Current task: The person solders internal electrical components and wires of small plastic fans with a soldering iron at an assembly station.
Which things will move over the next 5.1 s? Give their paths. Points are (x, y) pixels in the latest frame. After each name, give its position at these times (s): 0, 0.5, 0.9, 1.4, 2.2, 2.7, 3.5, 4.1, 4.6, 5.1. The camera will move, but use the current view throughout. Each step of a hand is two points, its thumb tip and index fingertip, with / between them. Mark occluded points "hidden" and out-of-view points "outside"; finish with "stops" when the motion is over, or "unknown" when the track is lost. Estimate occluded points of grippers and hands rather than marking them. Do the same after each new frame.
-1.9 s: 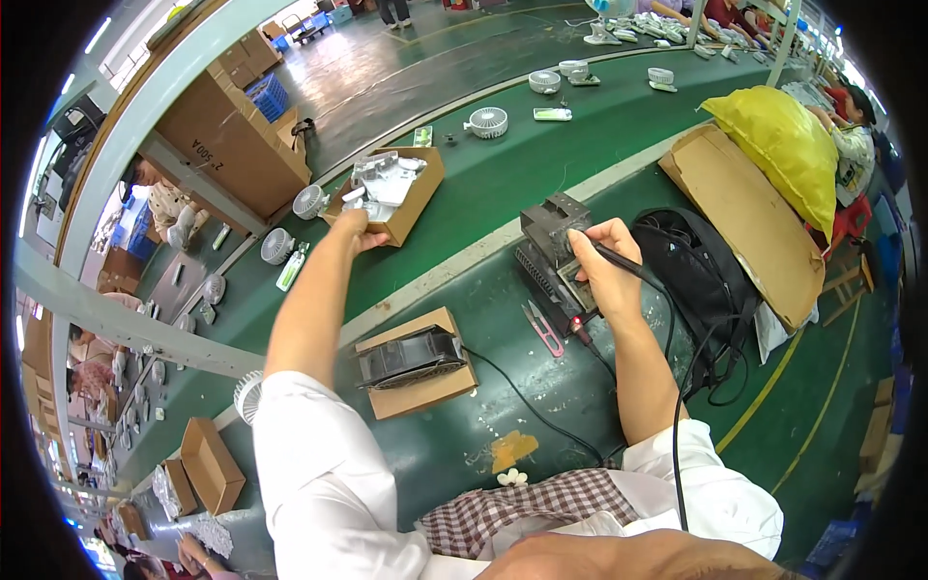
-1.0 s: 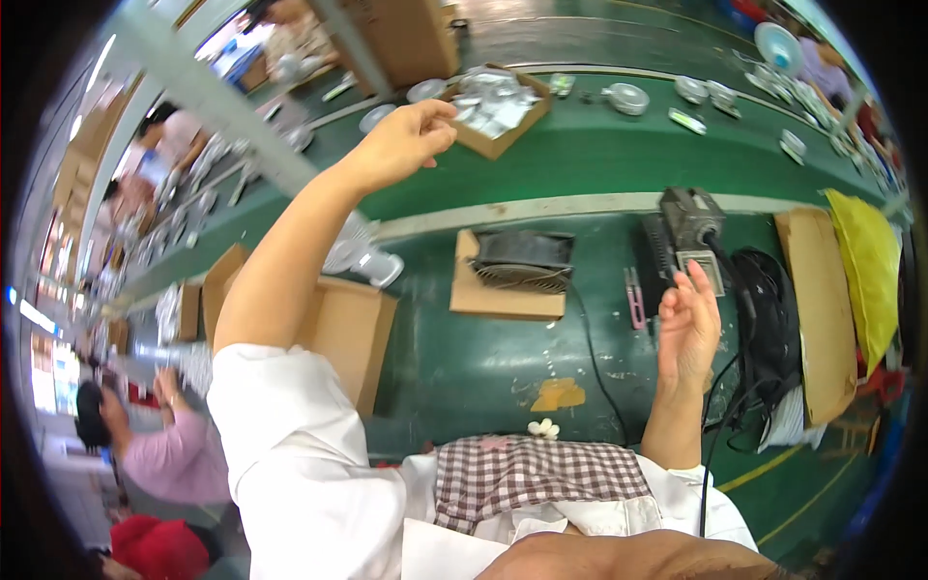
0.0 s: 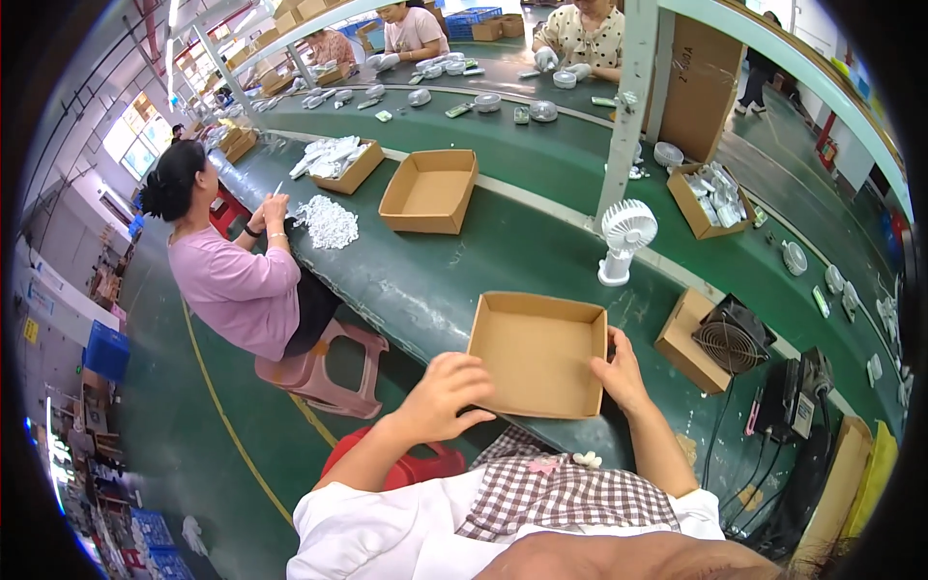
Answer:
shallow cardboard tray: (538, 354) (536, 360) (539, 347) (536, 344) (537, 343) (609, 437) (638, 434) stops
cardboard box heaped with white casings: (339, 162) (339, 162) (345, 163) (345, 164) (345, 198) (484, 321) (563, 324) (569, 329) stops
stack of white plastic casings: hidden hidden hidden hidden hidden hidden hidden hidden (553, 305) (530, 337)
left hand: (483, 407)/(486, 384) (349, 198)/(343, 186) (357, 184)/(350, 179) (351, 188)/(343, 181) (327, 264)/(315, 251) (455, 380)/(446, 375) (567, 387)/(567, 376) (548, 333)/(556, 317) (563, 311)/(560, 295) (510, 347)/(517, 337)
right hand: (592, 360)/(604, 329) (593, 355)/(608, 331) (597, 358)/(621, 333) (593, 359)/(617, 335) (595, 354)/(611, 314) (667, 453)/(688, 415) (685, 455)/(714, 426) stops

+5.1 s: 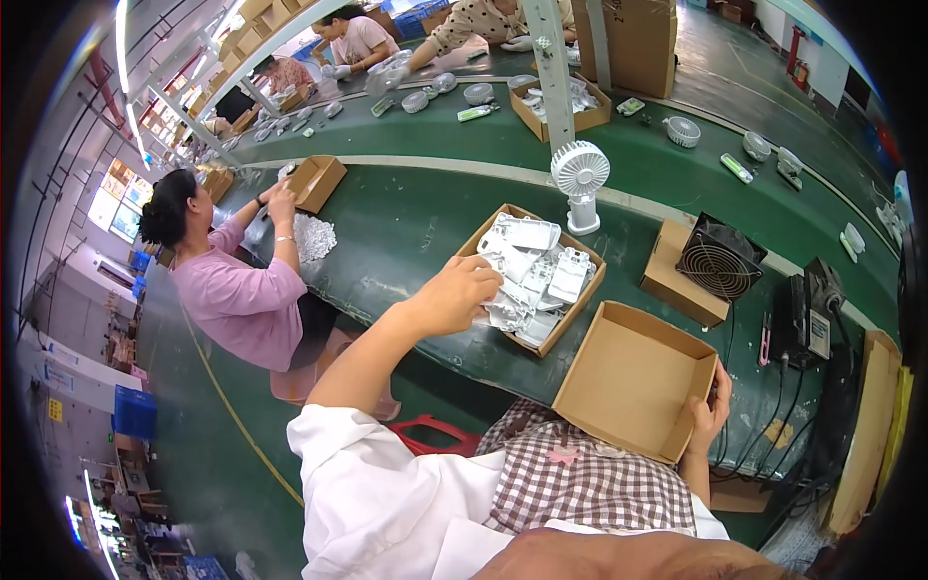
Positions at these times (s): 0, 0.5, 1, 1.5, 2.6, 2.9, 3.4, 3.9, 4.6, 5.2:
stack of white plastic casings: (500, 297) (470, 291) (478, 272) (496, 319) (565, 271) (586, 277) (592, 277) (587, 276) (518, 269) (568, 294)
left hand: (483, 311)/(486, 299) (454, 291)/(465, 272) (456, 284)/(469, 253) (477, 328)/(497, 294) (573, 282)/(557, 270) (582, 294)/(558, 262) (590, 295)/(566, 252) (589, 293)/(562, 262) (531, 290)/(528, 254) (581, 318)/(562, 280)
right hand: (699, 396)/(716, 360) (698, 396)/(714, 360) (697, 395)/(714, 359) (697, 396)/(711, 363) (704, 408)/(721, 383) (705, 560)/(705, 550) outside/(654, 572) outside/(654, 575) (691, 391)/(714, 358) (741, 375)/(760, 354)

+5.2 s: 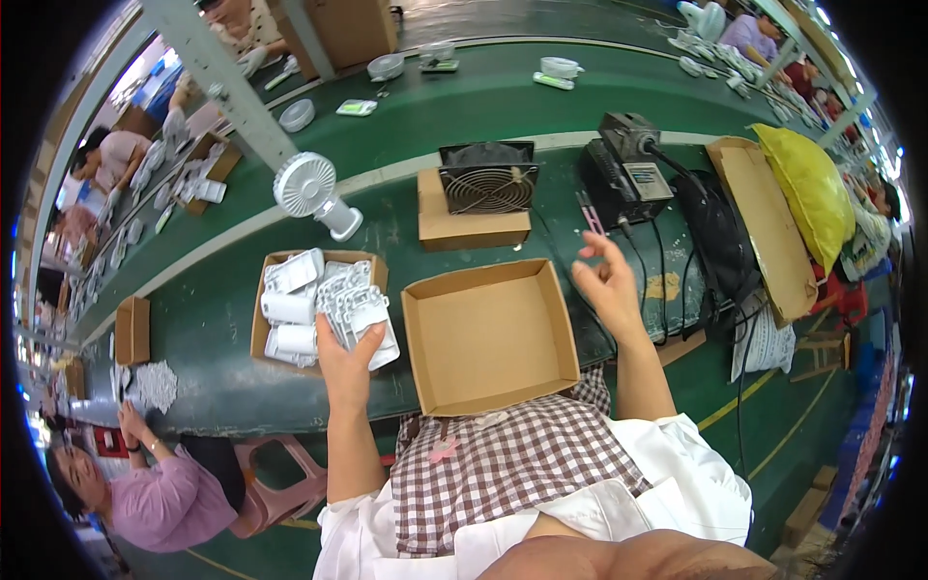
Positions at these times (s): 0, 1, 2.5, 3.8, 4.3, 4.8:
black soldering iron: (660, 154) (665, 163) (563, 289) (537, 294) stops
stack of white plastic casings: (357, 310) (316, 176) (427, 271) stops
white plastic casing: hidden hidden (448, 291) (450, 287) (454, 291) (466, 309)
left hand: (379, 326)/(346, 300) (322, 199)/(310, 154) (457, 290)/(423, 258) (460, 285)/(423, 254) (464, 291)/(426, 255) unknown
right hand: (580, 269)/(589, 236) (656, 171)/(673, 163) (553, 282)/(565, 285) (526, 281)/(536, 289) stops

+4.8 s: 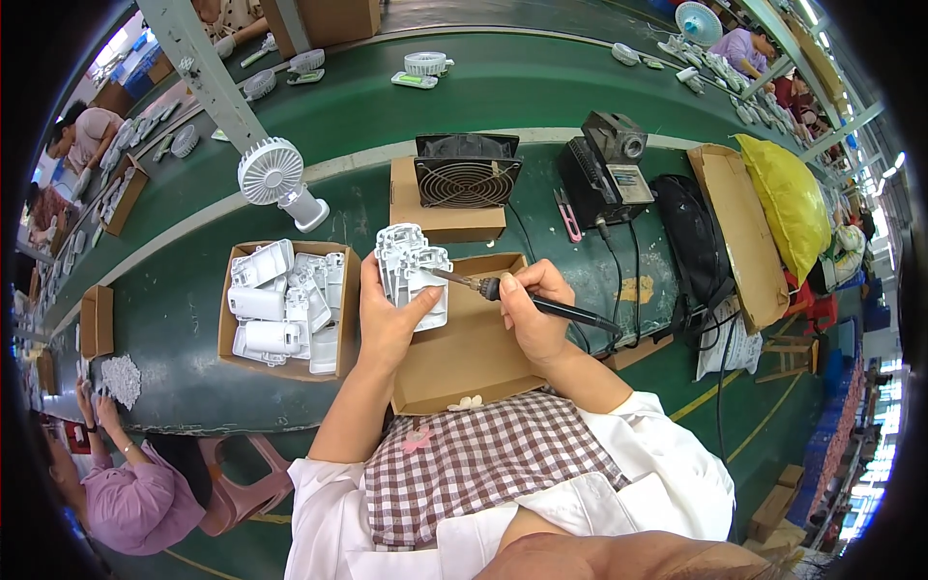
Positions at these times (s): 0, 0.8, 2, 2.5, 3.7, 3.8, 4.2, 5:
white plastic casing: (440, 308) (460, 340) stops
white plastic casing: hidden (416, 293) (419, 296) (421, 298) (430, 371) stops

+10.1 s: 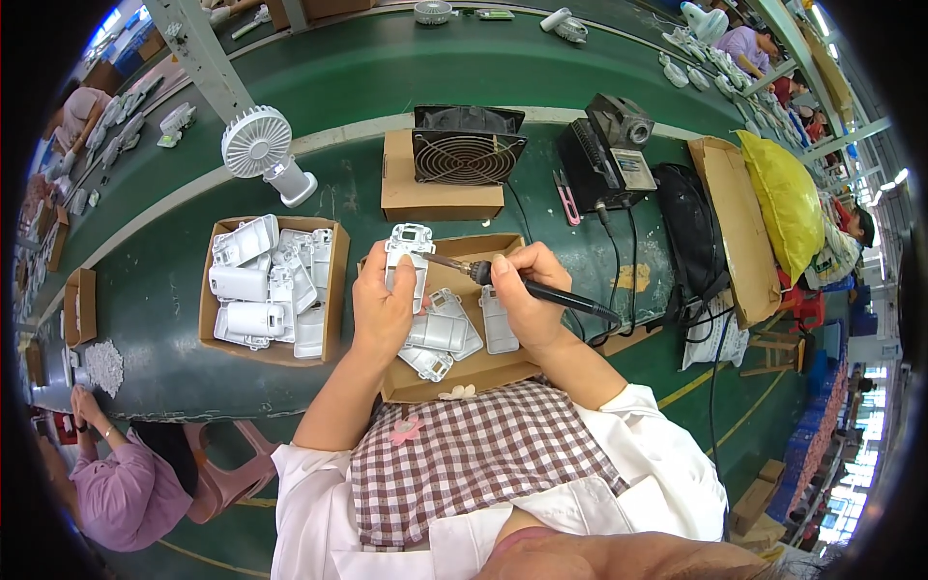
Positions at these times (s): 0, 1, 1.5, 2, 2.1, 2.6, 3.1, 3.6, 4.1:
black soldering iron: (515, 283) (514, 281) (514, 280) (541, 281) (538, 278) (535, 277) (530, 277) stops
stack of white plastic casings: (409, 261) (413, 264) (415, 265) (430, 293) (417, 295) stops
small bunch of white plastic casings: hidden hidden hidden (251, 322) (251, 322) (266, 319) (233, 284) (232, 257) (225, 277)
left hand: (407, 257)/(414, 255) (412, 263)/(418, 253) (414, 264)/(421, 252) (426, 295)/(420, 275) (372, 295)/(365, 270) (260, 340)/(259, 303) (236, 317)/(222, 291) (250, 262)/(204, 249) (232, 282)/(204, 260)

